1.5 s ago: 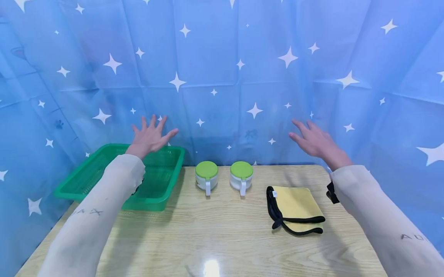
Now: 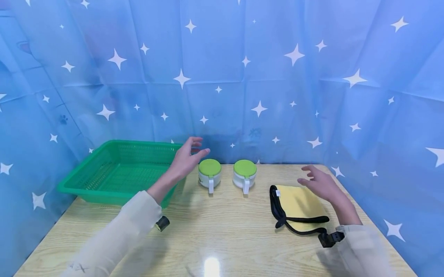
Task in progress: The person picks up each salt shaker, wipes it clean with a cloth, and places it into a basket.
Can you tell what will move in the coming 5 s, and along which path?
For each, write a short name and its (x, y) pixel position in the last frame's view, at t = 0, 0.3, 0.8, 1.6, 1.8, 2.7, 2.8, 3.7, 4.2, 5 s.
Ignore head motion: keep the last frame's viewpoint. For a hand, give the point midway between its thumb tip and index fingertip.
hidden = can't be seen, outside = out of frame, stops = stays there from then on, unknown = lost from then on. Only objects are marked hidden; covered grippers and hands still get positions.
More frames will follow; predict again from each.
salt shaker with green lid: (244, 175) (244, 175) (244, 175) (244, 175) (244, 175) (244, 175) (244, 175) (247, 177) (250, 168) (255, 167)
yellow cloth with black trim: (298, 208) (298, 208) (298, 208) (299, 208) (300, 208) (303, 208) (303, 208) (303, 196) (295, 190) (278, 196)
left hand: (211, 144) (221, 152) (233, 166) (240, 173) (241, 175) (255, 188) (256, 189) (254, 187) (255, 179) (258, 179)
right hand: (305, 174) (315, 187) (318, 200) (315, 195) (316, 190) (314, 193) (313, 193) (312, 178) (303, 174) (283, 183)

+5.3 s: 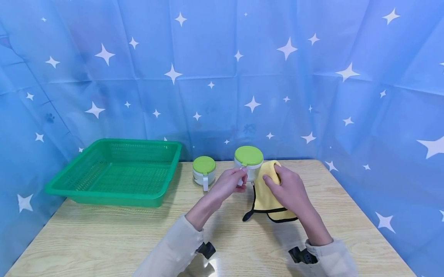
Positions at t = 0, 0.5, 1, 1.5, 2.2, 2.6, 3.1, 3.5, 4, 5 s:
yellow cloth with black trim: (269, 193) (267, 193) (257, 205) (261, 199) (269, 192) stops
left hand: (251, 175) (250, 174) (251, 175) (248, 173) (244, 174) stops
right hand: (275, 179) (274, 180) (259, 186) (271, 182) (279, 175) (279, 179) (283, 179) (279, 178) stops

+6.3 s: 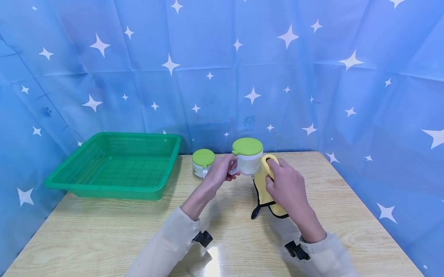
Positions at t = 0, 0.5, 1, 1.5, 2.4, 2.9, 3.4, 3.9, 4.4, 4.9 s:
salt shaker with green lid: (248, 156) (249, 157) (252, 159) (251, 161) stops

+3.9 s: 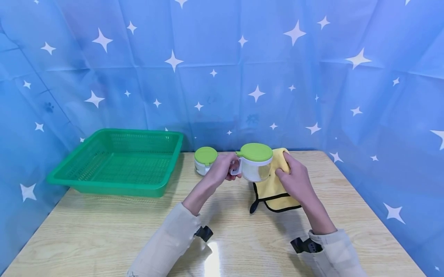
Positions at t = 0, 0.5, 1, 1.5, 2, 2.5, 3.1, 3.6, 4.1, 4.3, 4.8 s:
salt shaker with green lid: (256, 162) (256, 163) (257, 161) (254, 161) (251, 163) (251, 165) (254, 170) (251, 170) (252, 171) (254, 174) (258, 178)
yellow cloth with black trim: (273, 183) (274, 183) (273, 183) (272, 183) (269, 187) (270, 187) (274, 185) (271, 188) (269, 193) (272, 190) (270, 196)
left hand: (240, 163) (240, 164) (240, 162) (241, 160) (241, 159) (240, 161) (244, 163) (240, 162) (243, 163) (244, 165) (249, 168)
right hand: (283, 163) (284, 167) (285, 169) (283, 170) (278, 171) (278, 171) (280, 168) (276, 170) (270, 169) (271, 168) (270, 175)

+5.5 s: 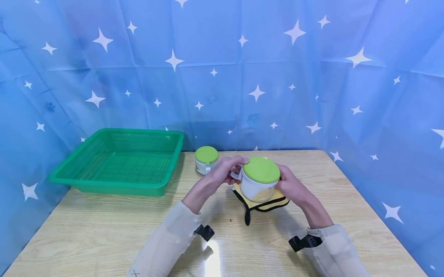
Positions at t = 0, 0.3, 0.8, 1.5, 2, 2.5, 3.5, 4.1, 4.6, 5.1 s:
salt shaker with green lid: (259, 179) (261, 182) (261, 180) (257, 171) (250, 167) (247, 162) (245, 155) stops
yellow cloth with black trim: (273, 197) (277, 192) (275, 191) (272, 191) (272, 184) (274, 180) (266, 186) stops
left hand: (252, 168) (254, 170) (253, 169) (247, 164) (241, 160) (235, 158) stops

